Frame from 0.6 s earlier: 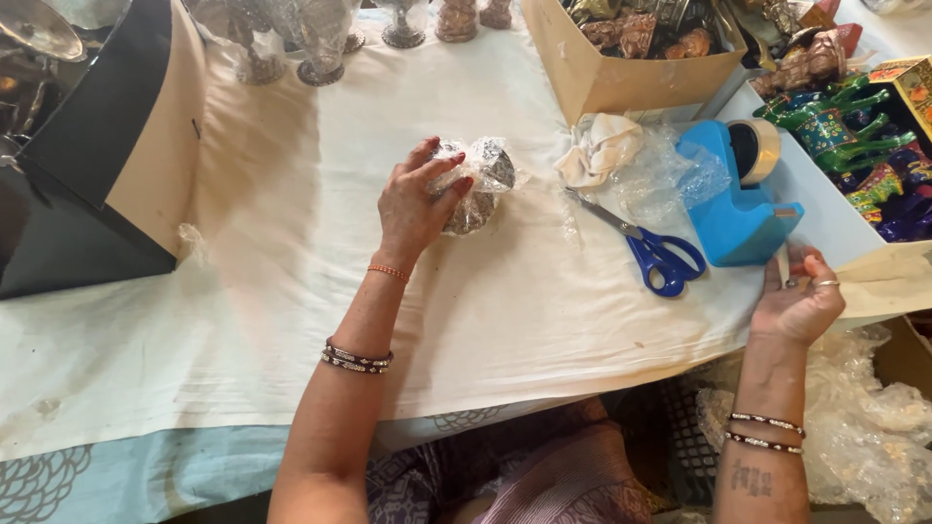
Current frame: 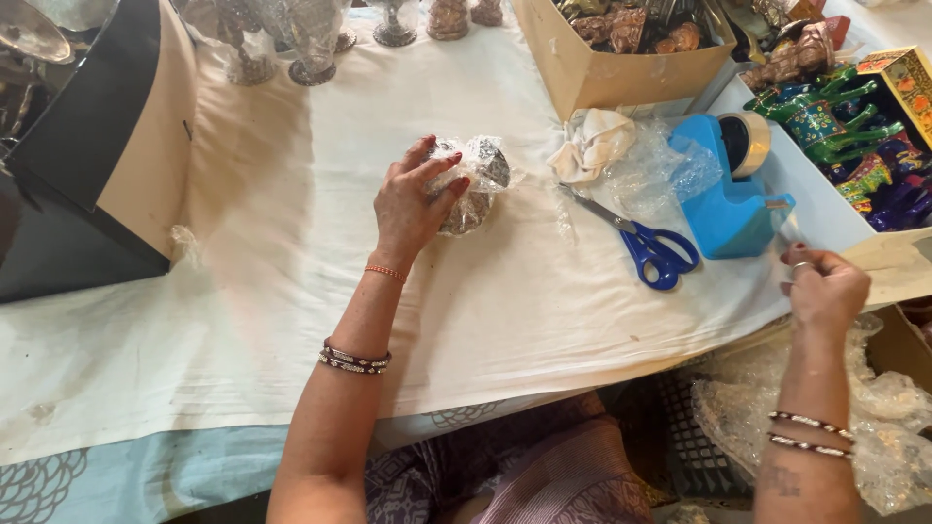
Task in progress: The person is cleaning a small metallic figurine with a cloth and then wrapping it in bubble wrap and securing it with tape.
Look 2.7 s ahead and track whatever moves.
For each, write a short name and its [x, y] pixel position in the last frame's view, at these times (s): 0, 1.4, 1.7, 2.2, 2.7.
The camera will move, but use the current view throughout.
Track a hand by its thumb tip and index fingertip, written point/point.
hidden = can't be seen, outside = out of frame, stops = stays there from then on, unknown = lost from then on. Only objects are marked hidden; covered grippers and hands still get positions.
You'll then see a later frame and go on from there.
bubble-wrapped metallic figurine: [469, 185] [462, 180] [463, 180] [468, 172] [467, 165]
strip of clear tape: [791, 239] [468, 164] [468, 165] hidden hidden
left hand: [466, 180]/[457, 158] [471, 183]/[438, 119] [469, 185]/[457, 123] [456, 181]/[453, 135] [456, 177]/[451, 132]
right hand: [794, 247]/[790, 251] [474, 161]/[477, 180] [473, 160]/[477, 181] [469, 164]/[475, 189] [465, 165]/[487, 188]

